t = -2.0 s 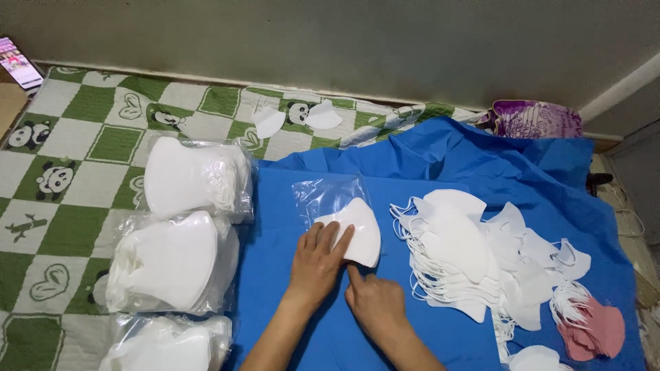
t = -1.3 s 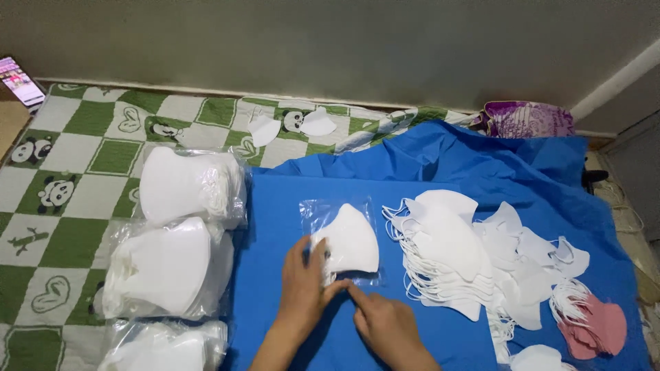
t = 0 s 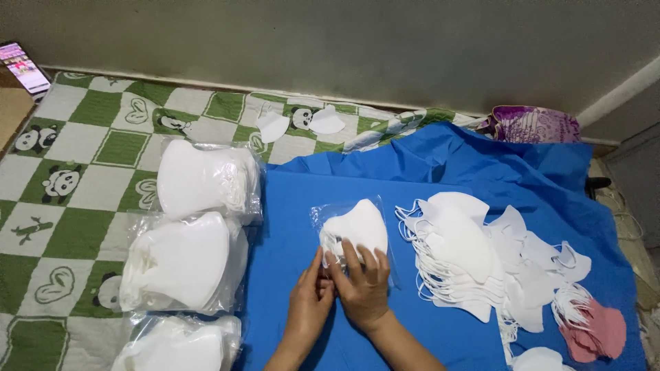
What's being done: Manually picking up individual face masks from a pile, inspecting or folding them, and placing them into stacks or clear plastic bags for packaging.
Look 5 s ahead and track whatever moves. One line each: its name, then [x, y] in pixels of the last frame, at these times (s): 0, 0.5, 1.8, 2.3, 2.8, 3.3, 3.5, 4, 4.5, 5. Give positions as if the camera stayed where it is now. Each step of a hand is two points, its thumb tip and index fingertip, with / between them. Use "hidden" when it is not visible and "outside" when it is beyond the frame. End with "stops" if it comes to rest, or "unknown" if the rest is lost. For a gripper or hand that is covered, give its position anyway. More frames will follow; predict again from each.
clear plastic bag of white masks: [353, 235] [350, 239] [354, 237] [358, 242] [357, 242] [354, 244] stops
left hand: [330, 290]/[321, 250] [340, 282]/[324, 244] [326, 261]/[325, 255] [340, 281]/[347, 265] [354, 288]/[363, 262] [354, 294]/[361, 268] [351, 294]/[360, 268] [351, 296]/[361, 269] [351, 299]/[359, 269] [357, 311]/[350, 312]
right hand: [332, 266]/[328, 250] [351, 280]/[357, 246] [364, 276]/[347, 251] [397, 301]/[402, 286] [396, 299]/[400, 290] [401, 303]/[401, 297] [398, 313]/[397, 305] [386, 307]/[386, 294] [385, 317]/[384, 307] [382, 314]/[382, 311]

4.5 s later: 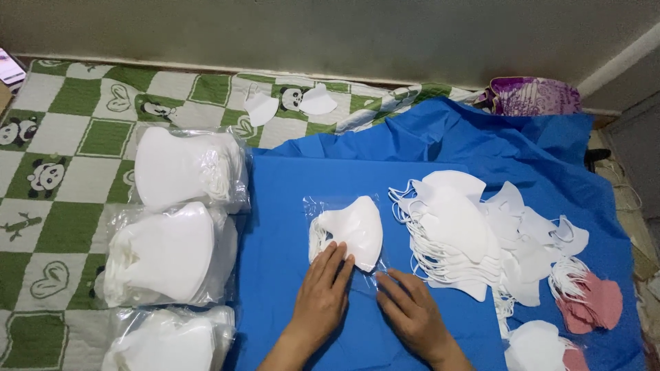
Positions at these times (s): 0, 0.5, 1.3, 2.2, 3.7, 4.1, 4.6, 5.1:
clear plastic bag of white masks: [346, 233] [346, 234] [347, 236] [346, 241] [355, 264] [363, 276] [335, 331] [318, 359]
left hand: [344, 285]/[352, 255] [350, 297]/[343, 299] [319, 307]/[318, 300] [310, 262]/[305, 267] [335, 285]/[324, 245] [337, 308]/[319, 252] [309, 348]/[289, 288] outside/[288, 347]
right hand: [379, 302]/[377, 292] [376, 299]/[376, 296] [377, 303]/[376, 298] [382, 267]/[377, 261] [376, 290]/[372, 267] [386, 300]/[385, 282] [375, 350]/[359, 308] [369, 336]/[336, 307]

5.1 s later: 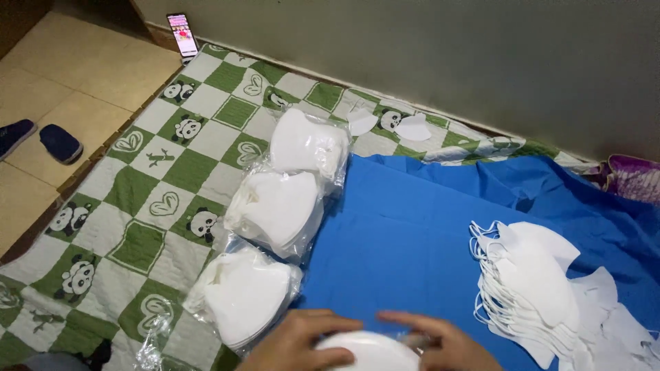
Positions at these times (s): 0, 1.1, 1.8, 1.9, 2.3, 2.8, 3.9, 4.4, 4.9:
clear plastic bag of white masks: [369, 352] [240, 278] stops
white folded face mask: [537, 280] [537, 280] [537, 280] [537, 280] [541, 279] [542, 280] [488, 318] [426, 270] [431, 267]
left hand: [342, 358]/[352, 327] [416, 350]/[425, 337] [415, 311]/[423, 295] [415, 311]/[422, 295] [415, 310]/[422, 296] [414, 312]/[422, 298] [431, 298]/[438, 286] [374, 254]/[379, 246] [378, 260]/[378, 243]
right hand: [421, 354]/[392, 317] [569, 343]/[576, 331] [556, 299]/[573, 293] [559, 300]/[572, 294] [544, 296]/[569, 293] [543, 296]/[567, 293] [508, 349]/[500, 336] [436, 290]/[439, 270] [521, 288]/[529, 282]

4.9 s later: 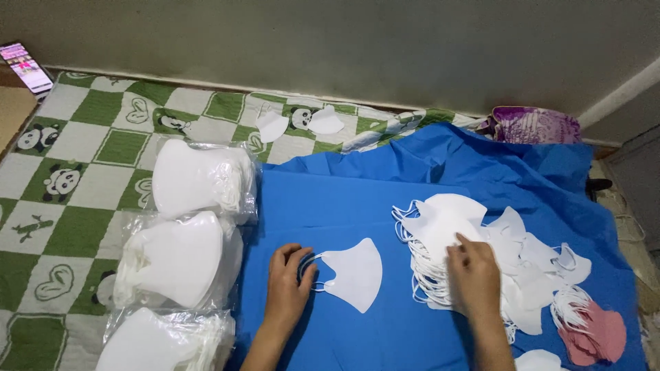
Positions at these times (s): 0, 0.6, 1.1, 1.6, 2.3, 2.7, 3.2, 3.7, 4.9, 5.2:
white folded face mask: [450, 233] [451, 234] [440, 269] [395, 299] [351, 273] [352, 275] [353, 273] [353, 273] [353, 273] hidden
white folded face mask: hidden hidden [450, 237] [450, 237] [450, 237] [450, 237] [450, 237] [447, 227] [392, 319] [357, 284]
left hand: [315, 269]/[310, 251] [314, 268]/[311, 251] [332, 268]/[326, 247] [348, 299]/[353, 287] [308, 269]/[308, 261] [309, 266]/[302, 263] [308, 269]/[299, 256] [309, 268]/[300, 253] [351, 312]/[356, 301] [316, 272]/[315, 264]
right hand: [448, 253]/[453, 244] [446, 247]/[467, 233] [462, 278]/[461, 267] [427, 298]/[428, 289] [377, 273]/[375, 257] [378, 277]/[377, 264] [457, 251]/[462, 242] [456, 249]/[470, 217] [435, 315]/[412, 302] [386, 285]/[383, 266]

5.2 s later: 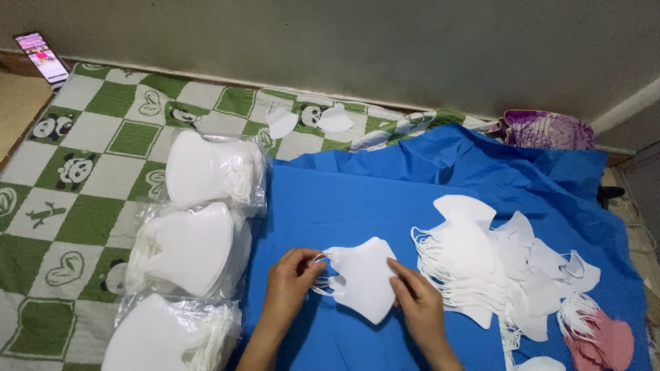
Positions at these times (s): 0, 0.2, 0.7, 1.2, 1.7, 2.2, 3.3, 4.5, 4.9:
white folded face mask: [461, 253] [461, 253] [461, 253] [458, 250] [462, 246] [431, 303] [360, 271] [364, 266] [364, 266]
white folded face mask: hidden hidden hidden hidden hidden hidden [468, 253] [465, 247] [405, 312]
left hand: [323, 266]/[322, 258] [320, 263]/[319, 246] [319, 261]/[315, 247] [319, 256]/[311, 244] [318, 256]/[311, 243] [361, 266]/[373, 244] [315, 262]/[311, 257] [318, 256]/[310, 245] [341, 268]/[361, 243]
right hand: [391, 282]/[390, 263] [385, 275]/[384, 256] [395, 271]/[395, 254] [470, 251]/[487, 231] [476, 245]/[484, 230] [468, 307]/[459, 306] [383, 277]/[383, 259] [470, 258]/[475, 242] [432, 318]/[416, 317]

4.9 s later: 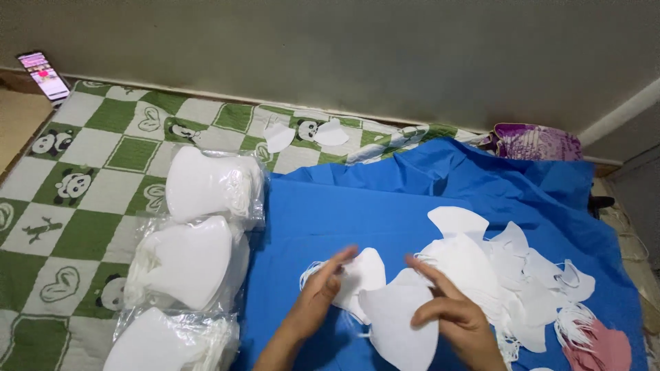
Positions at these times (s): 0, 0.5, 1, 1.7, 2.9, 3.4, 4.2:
white folded face mask: [400, 319] [362, 290] [356, 277] [387, 267] [387, 267] hidden hidden
white folded face mask: [458, 222] [458, 222] [458, 222] [461, 222] [360, 290] [357, 284] [360, 283]
left hand: [338, 278]/[357, 254] [323, 278]/[321, 270] [313, 275]/[315, 260] [320, 270]/[312, 257] [320, 272]/[324, 263] [319, 278]/[318, 260] [327, 268]/[313, 255]
right hand: [429, 327]/[413, 326] [390, 294]/[383, 280] [380, 284]/[378, 267] [478, 226]/[494, 209] [384, 311]/[381, 292] [376, 302]/[376, 282] [476, 269]/[491, 255]

